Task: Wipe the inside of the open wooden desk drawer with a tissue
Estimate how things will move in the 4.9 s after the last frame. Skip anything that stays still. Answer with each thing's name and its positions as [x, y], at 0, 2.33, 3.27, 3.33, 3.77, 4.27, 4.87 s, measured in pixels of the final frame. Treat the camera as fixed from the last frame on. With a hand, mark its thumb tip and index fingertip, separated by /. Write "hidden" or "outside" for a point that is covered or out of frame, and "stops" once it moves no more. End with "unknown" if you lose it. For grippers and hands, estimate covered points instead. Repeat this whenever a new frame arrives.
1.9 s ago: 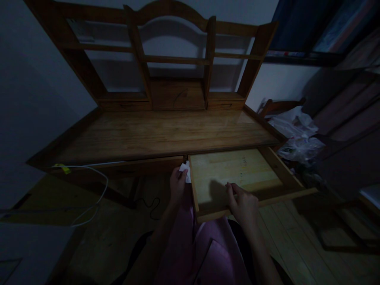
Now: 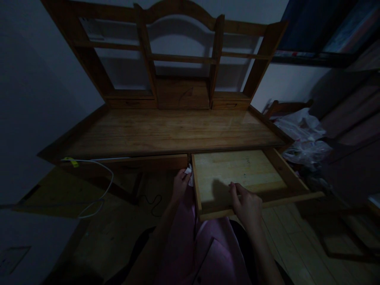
white tissue: [189, 173] [190, 180] [191, 196] [191, 197] [188, 185] [191, 188] [195, 191]

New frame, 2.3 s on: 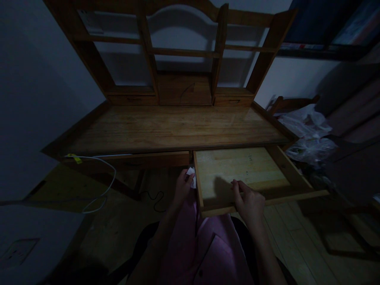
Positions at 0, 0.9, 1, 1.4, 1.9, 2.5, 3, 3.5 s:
white tissue: [192, 177] [193, 193] [193, 194] [190, 181] [193, 185] [197, 188] [188, 182] hidden

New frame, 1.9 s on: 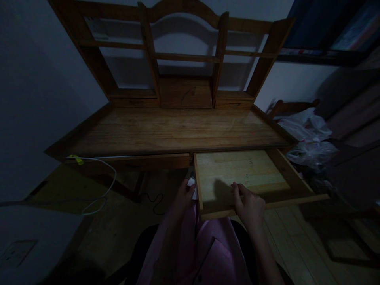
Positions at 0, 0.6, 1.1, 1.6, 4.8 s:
white tissue: [193, 187] [197, 190] [188, 184] hidden [182, 175]

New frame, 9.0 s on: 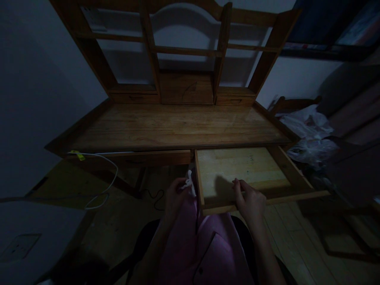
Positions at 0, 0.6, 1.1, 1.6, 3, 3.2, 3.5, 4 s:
white tissue: [189, 183] [194, 198] [196, 174] [202, 185] [205, 200] [215, 208] [218, 209] [224, 213]
left hand: [192, 186]/[190, 180] [198, 201]/[198, 197] [195, 175]/[200, 171] [206, 189]/[209, 195] [195, 188]/[200, 179] [212, 196]/[213, 192] [213, 197]/[213, 201] [215, 197]/[213, 199]
right hand: [237, 182]/[236, 186] [236, 183]/[236, 185] [236, 182]/[236, 186] [237, 183]/[236, 186] [232, 191]/[227, 180] [224, 207]/[215, 195] [226, 214]/[218, 205] [242, 213]/[233, 208]

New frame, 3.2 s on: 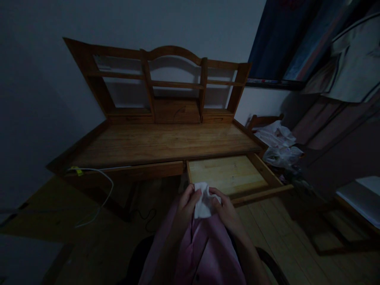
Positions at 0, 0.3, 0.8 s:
white tissue: [204, 200] [206, 201] [211, 204]
right hand: [210, 196]/[203, 191] [211, 200]/[207, 199] [223, 199]/[218, 200]

